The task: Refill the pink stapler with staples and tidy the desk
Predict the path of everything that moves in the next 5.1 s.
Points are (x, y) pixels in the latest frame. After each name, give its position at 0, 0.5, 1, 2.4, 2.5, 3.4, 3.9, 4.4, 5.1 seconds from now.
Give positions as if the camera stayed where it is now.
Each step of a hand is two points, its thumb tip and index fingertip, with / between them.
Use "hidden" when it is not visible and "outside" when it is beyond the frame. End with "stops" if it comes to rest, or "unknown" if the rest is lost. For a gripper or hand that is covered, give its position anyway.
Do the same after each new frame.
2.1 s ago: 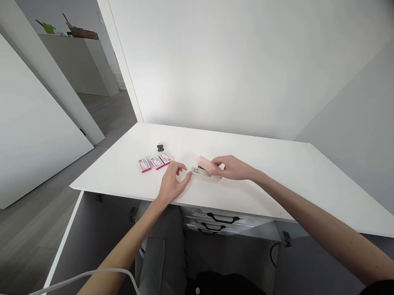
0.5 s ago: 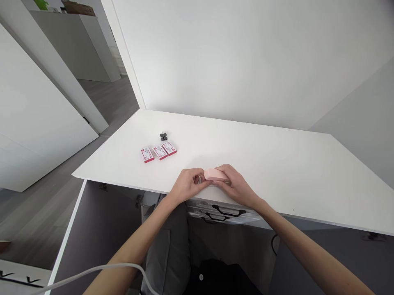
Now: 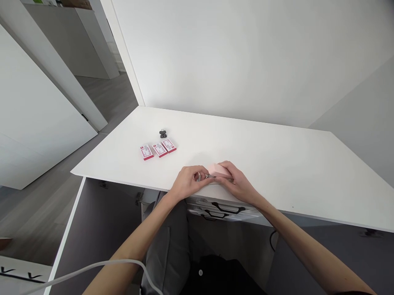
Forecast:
pink stapler: (216, 172) (219, 172) (224, 171) (236, 170) (237, 170) (234, 166) stops
red and white staple box: (169, 145) (169, 145) (169, 145) (169, 145) (169, 145) (174, 147) (207, 171) (219, 175) (201, 166)
left hand: (217, 179)/(204, 183) (219, 180)/(214, 179) (219, 180)/(217, 177) (221, 172)/(220, 168) (220, 171)/(219, 165) (179, 151)/(173, 138) (213, 185)/(204, 160) (216, 178)/(211, 163) (201, 166)/(192, 159)
right hand: (216, 177)/(216, 171) (221, 173)/(219, 166) (226, 173)/(224, 168) (251, 174)/(253, 164) (251, 174)/(253, 165) (249, 173)/(253, 162) (260, 180)/(257, 176) (223, 176)/(218, 173) (209, 176)/(206, 168)

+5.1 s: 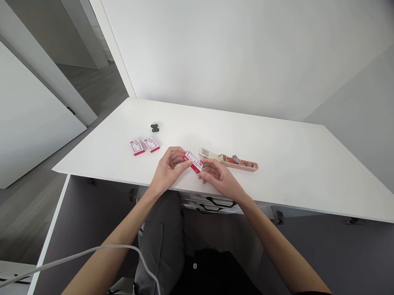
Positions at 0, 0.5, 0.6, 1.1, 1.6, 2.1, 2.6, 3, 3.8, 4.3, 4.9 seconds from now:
red and white staple box: (193, 161) (193, 161) (194, 161) (192, 159) (189, 157) (190, 158) (190, 159) (189, 158) (185, 156) (192, 161) (195, 165)
strip of staples: hidden hidden hidden hidden hidden (200, 167) (200, 167) (202, 168) (197, 177) stops
left hand: (192, 161)/(184, 155) (191, 159)/(186, 156) (191, 159)/(187, 156) (190, 158)/(182, 149) (188, 157)/(181, 149) (188, 158)/(183, 150) (188, 159)/(184, 150) (187, 156)/(184, 149) (179, 153)/(176, 144) (188, 161)/(189, 148) (192, 166)/(194, 153)
right hand: (201, 172)/(199, 163) (197, 174)/(198, 165) (197, 174)/(199, 164) (198, 174)/(201, 163) (203, 170)/(202, 166) (204, 171)/(201, 168) (204, 172)/(201, 173) (206, 170)/(205, 171) (201, 174)/(199, 175) (206, 168)/(203, 178) (205, 170)/(205, 180)

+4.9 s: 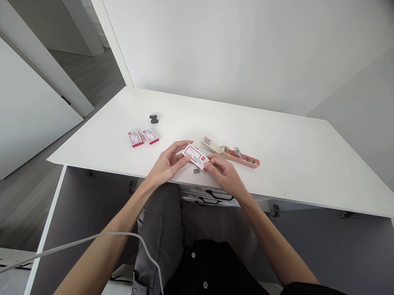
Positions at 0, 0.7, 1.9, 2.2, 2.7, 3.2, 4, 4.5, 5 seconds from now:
red and white staple box: (195, 157) (193, 153) (173, 131) (168, 131) (163, 130) stops
strip of staples: (196, 171) (196, 171) (196, 171) (196, 171) (196, 171) (209, 166) (251, 139) (245, 142) (245, 137)
left hand: (192, 158)/(194, 145) (191, 157)/(187, 146) (177, 135)/(175, 130) (167, 135)/(174, 132) (182, 145)/(189, 135) (194, 154)/(214, 140) (197, 155)/(210, 146) stops
right hand: (205, 163)/(205, 173) (208, 163)/(205, 170) (281, 161)/(273, 169) (261, 172)/(255, 180) (200, 173)/(197, 165) (211, 167)/(209, 165) (252, 134)/(251, 136) (245, 140)/(245, 144) (247, 135)/(241, 139)

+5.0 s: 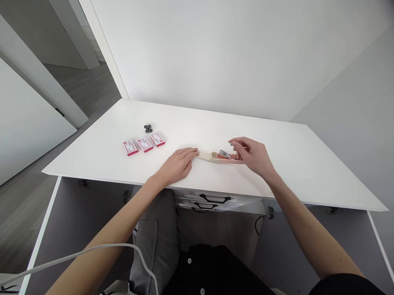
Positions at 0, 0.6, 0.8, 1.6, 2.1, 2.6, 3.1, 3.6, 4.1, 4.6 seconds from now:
strip of staples: (231, 143) (228, 147) (228, 150) (225, 152) (225, 153) (224, 152) hidden hidden hidden hidden
right hand: (233, 142)/(229, 145) (229, 148)/(227, 148) (230, 152)/(226, 150) (226, 154)/(224, 153) (227, 155)/(225, 154) (225, 155)/(224, 153) (225, 158)/(227, 151) (239, 163)/(240, 154) (234, 154)/(235, 148) (224, 149)/(226, 144)

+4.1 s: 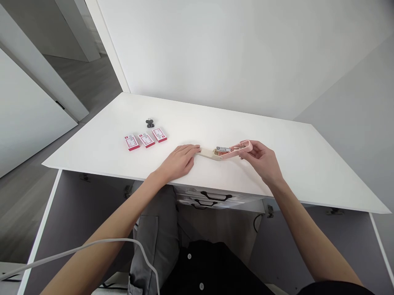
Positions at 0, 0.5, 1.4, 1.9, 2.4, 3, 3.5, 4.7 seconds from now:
pink stapler: (225, 152) (222, 150) (215, 149) (211, 148) (210, 149) (208, 149) (204, 150) (218, 145)
red and white staple box: (159, 134) (159, 134) (159, 134) (159, 134) (159, 134) (159, 134) (159, 134) (209, 151)
left hand: (192, 158)/(202, 152) (192, 158)/(201, 153) (192, 159)/(202, 153) (192, 159)/(201, 153) (192, 159)/(202, 153) (191, 159)/(201, 154) (182, 153)/(190, 146) (200, 163)/(210, 145)
right hand: (238, 151)/(239, 145) (228, 145)/(229, 141) (214, 143)/(216, 142) (209, 145)/(211, 145) (206, 146)/(208, 146) (203, 149)/(208, 150) (203, 151)/(207, 153) (213, 162)/(219, 154)

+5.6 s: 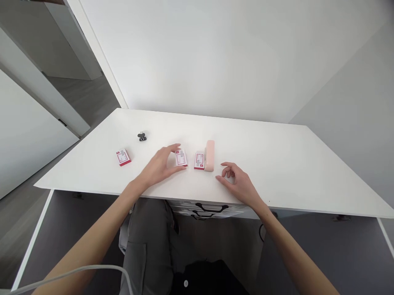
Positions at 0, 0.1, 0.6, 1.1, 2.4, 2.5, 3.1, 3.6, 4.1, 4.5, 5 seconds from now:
red and white staple box: (181, 158) (192, 159) (200, 162) stops
red and white staple box: (123, 157) (123, 157) (123, 157) (124, 157) (200, 157) stops
black binder clips: (142, 136) (142, 136) (142, 136) (142, 136) (142, 136) (141, 135) (183, 141) (202, 145) stops
left hand: (185, 167)/(181, 146) (196, 169)/(193, 146) (193, 167)/(190, 144) (130, 161)/(122, 149) (153, 135)/(148, 126) (147, 137)/(140, 128) (176, 154)/(182, 134) (189, 156)/(202, 137) (166, 147)/(166, 138) (153, 149)/(155, 140) (152, 149)/(155, 141)
right hand: (218, 176)/(221, 167) (218, 175)/(221, 166) (217, 172)/(220, 166) (217, 173)/(219, 166) (218, 172)/(219, 166) (218, 172)/(219, 166) (219, 172)/(219, 166) (219, 171)/(219, 166) (223, 168)/(221, 166) (155, 165)/(162, 148) (173, 150)/(187, 140)

